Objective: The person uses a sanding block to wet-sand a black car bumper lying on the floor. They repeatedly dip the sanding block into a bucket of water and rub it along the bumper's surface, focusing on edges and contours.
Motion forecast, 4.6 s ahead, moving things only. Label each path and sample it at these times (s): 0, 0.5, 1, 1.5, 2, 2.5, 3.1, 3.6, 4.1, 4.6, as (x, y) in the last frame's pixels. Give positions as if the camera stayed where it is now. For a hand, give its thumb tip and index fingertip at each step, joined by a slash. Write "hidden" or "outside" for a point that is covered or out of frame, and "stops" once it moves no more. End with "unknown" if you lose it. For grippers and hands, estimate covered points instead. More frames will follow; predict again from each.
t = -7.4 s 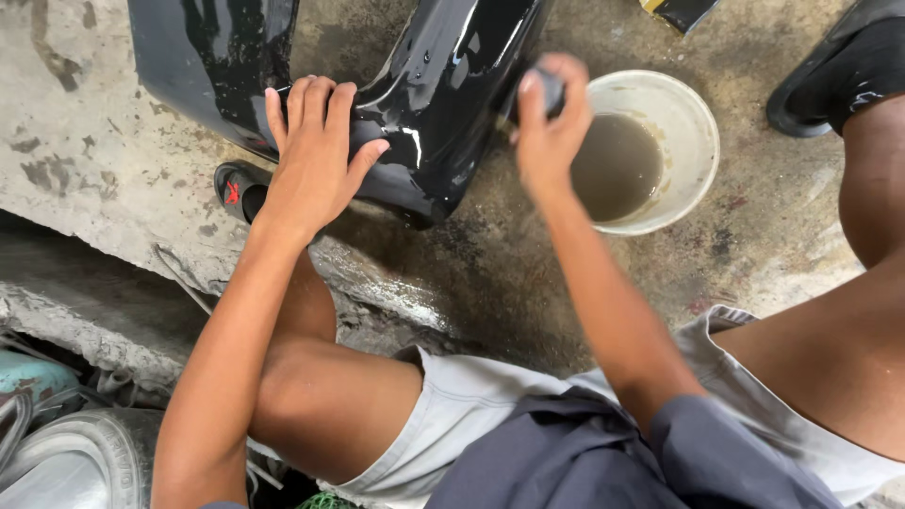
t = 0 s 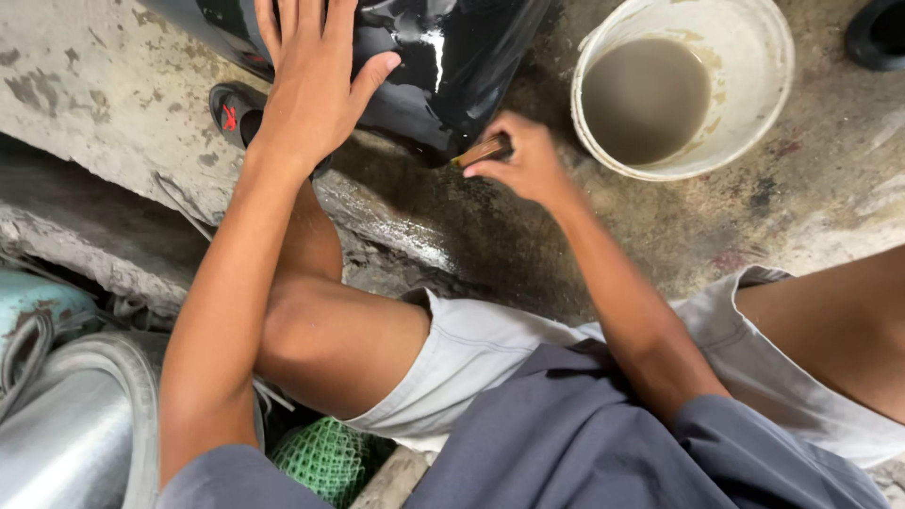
yellow sanding block wrapped in black sandpaper: (482, 151) (483, 156) (485, 148) (465, 160) (454, 192) (652, 72) (643, 28) outside (645, 74) (650, 105)
right hand: (463, 174)/(483, 139) (466, 184)/(478, 161) (460, 175)/(468, 148) (441, 166)/(450, 145) (432, 203)/(438, 185) (653, 82)/(664, 54) (646, 27)/(625, 0) outside (634, 65)/(631, 54) (626, 95)/(624, 73)

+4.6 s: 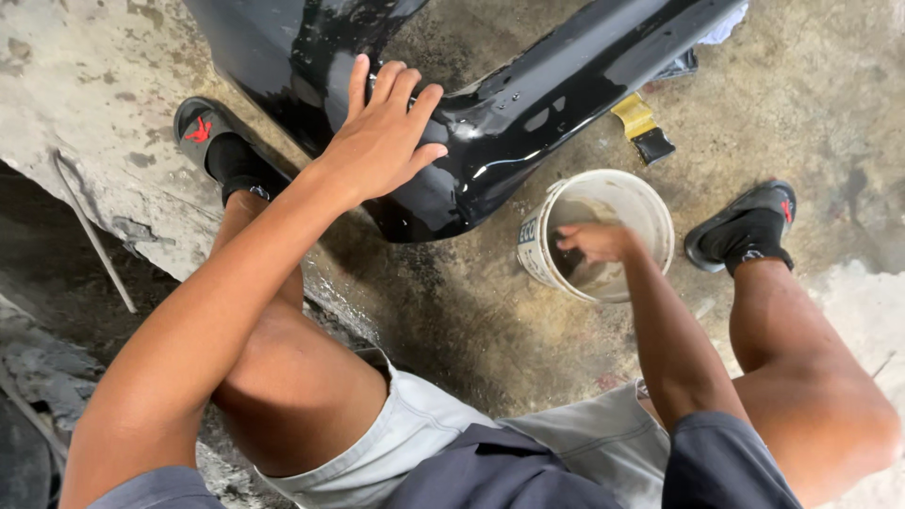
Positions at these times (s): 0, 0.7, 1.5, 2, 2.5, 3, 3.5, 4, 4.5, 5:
yellow sanding block wrapped in black sandpaper: (567, 254) (624, 43) (461, 232) (477, 211) (434, 248) (674, 183) (666, 129) (657, 67) (618, 80) (654, 43)
right hand: (554, 242)/(552, 226) (681, 29)/(675, 21) (462, 246)/(466, 233) (479, 221)/(498, 193) (441, 263)/(437, 239) (670, 181)/(681, 160) (548, 231)/(545, 206) (660, 70)/(675, 69) (593, 103)/(629, 89) (625, 68)/(660, 53)

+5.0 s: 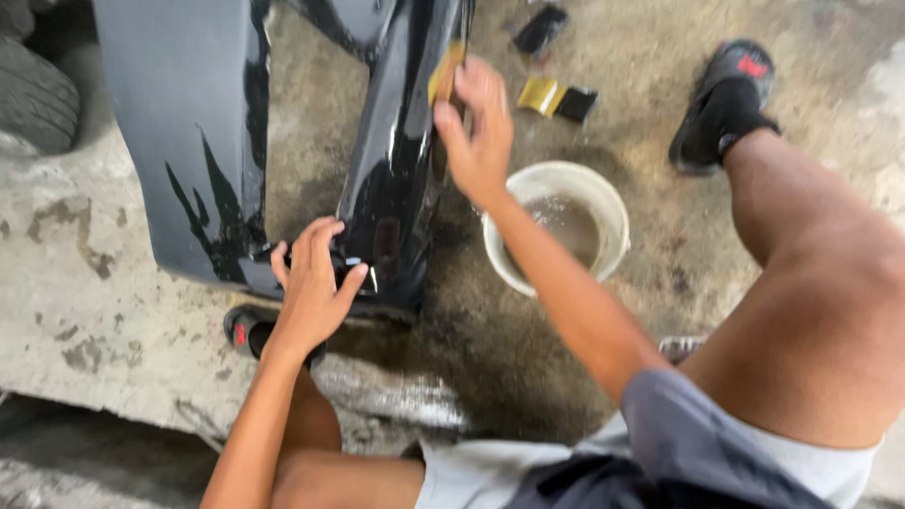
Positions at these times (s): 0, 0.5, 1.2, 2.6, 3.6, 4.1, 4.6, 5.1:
yellow sanding block wrapped in black sandpaper: (447, 76) (458, 28) (461, 57) (438, 222) (448, 153) (441, 171) (442, 166) (441, 181)
left hand: (363, 269)/(338, 224) (363, 262)/(337, 218) (365, 259)/(336, 218) (370, 258)/(338, 220) (358, 270)/(326, 230) stops
right hand: (443, 108)/(458, 78) (457, 72)/(466, 38) (451, 78)/(460, 54) (428, 234)/(442, 205) (441, 179)/(451, 163) (435, 198)/(443, 184) (438, 192)/(442, 182) (438, 208)/(446, 194)

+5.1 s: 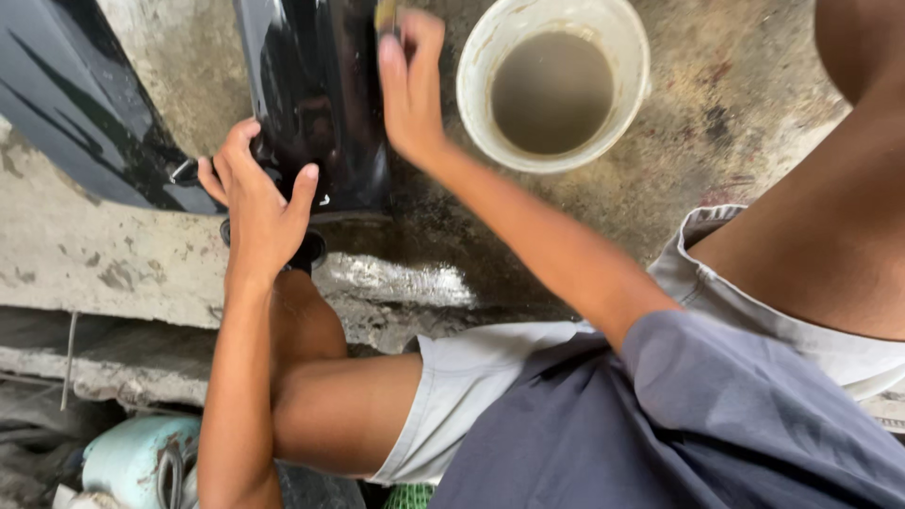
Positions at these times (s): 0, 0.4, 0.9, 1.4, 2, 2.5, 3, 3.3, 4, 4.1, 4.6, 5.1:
yellow sanding block wrapped in black sandpaper: (389, 21) (395, 125) (394, 141) (391, 157) (367, 128) (391, 153) (389, 71) (382, 30) outside outside outside outside
left hand: (316, 169)/(254, 126) (318, 170)/(255, 127) (316, 171)/(254, 126) (314, 171)/(250, 123) (313, 171)/(250, 124) (310, 172)/(250, 123) (312, 169)/(249, 123) (314, 173)/(253, 126) (315, 160)/(259, 116) (318, 154)/(264, 113) (319, 135)/(272, 100) (303, 125)/(278, 96)
right hand: (393, 63)/(400, 40) (399, 136)/(400, 113) (393, 150)/(397, 125) (387, 166)/(394, 136) (370, 146)/(383, 111) (390, 158)/(396, 128) (389, 84)/(394, 49) unknown

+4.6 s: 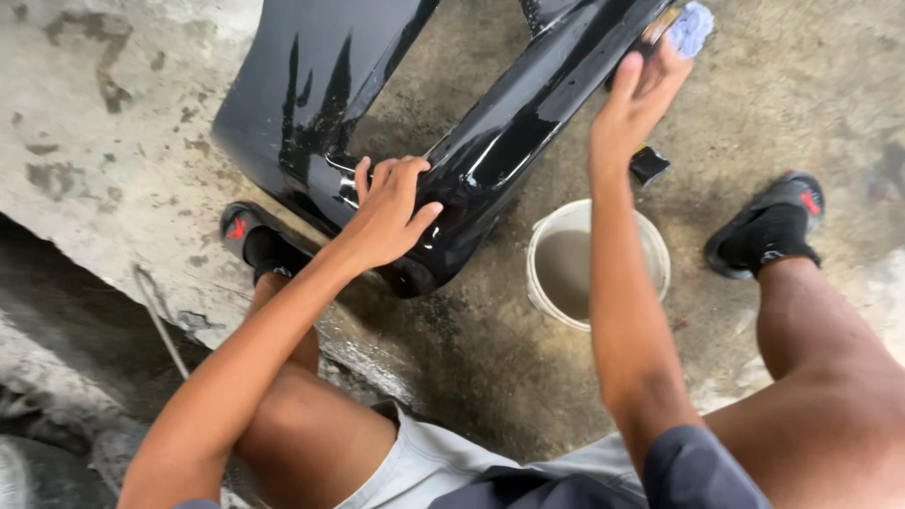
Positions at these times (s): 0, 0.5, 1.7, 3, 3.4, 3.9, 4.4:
yellow sanding block wrapped in black sandpaper: (652, 40) (610, 100) (548, 168) (474, 287) (515, 217) (496, 237) (478, 239)
left hand: (436, 207)/(424, 165) (438, 195)/(429, 167) (450, 193)/(439, 166) unknown
right hand: (618, 74)/(641, 51) (575, 138)/(606, 115) (535, 193)/(540, 185) (451, 296)/(481, 281) (487, 247)/(514, 230) (472, 266)/(496, 251) (461, 256)/(487, 239)

